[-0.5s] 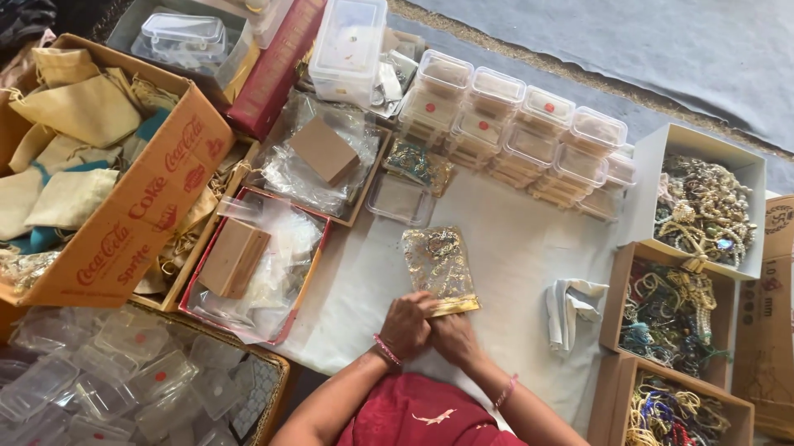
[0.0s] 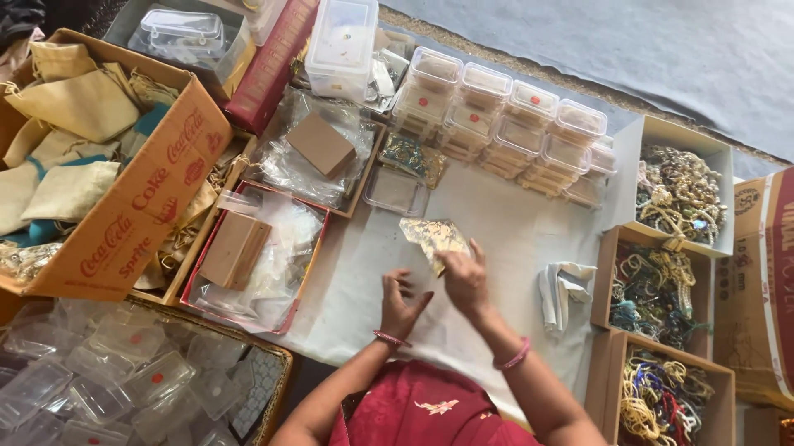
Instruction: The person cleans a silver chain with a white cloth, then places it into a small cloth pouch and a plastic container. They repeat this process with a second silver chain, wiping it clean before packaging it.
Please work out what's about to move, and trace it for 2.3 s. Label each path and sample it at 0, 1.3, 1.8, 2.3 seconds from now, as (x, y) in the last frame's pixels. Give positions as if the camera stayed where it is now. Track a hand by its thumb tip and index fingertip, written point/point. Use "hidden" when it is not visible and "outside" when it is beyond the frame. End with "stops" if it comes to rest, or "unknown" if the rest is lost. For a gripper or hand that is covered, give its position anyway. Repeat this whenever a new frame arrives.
shiny gold patterned cloth pouch: (435, 242) (449, 307) (460, 306) (460, 291)
left hand: (429, 294)/(412, 275) (412, 298)/(421, 282) (423, 294)/(438, 286) (438, 322)/(451, 291)
right hand: (450, 263)/(438, 255) (488, 292)/(483, 288) (480, 298)/(484, 295) (472, 263)/(475, 256)

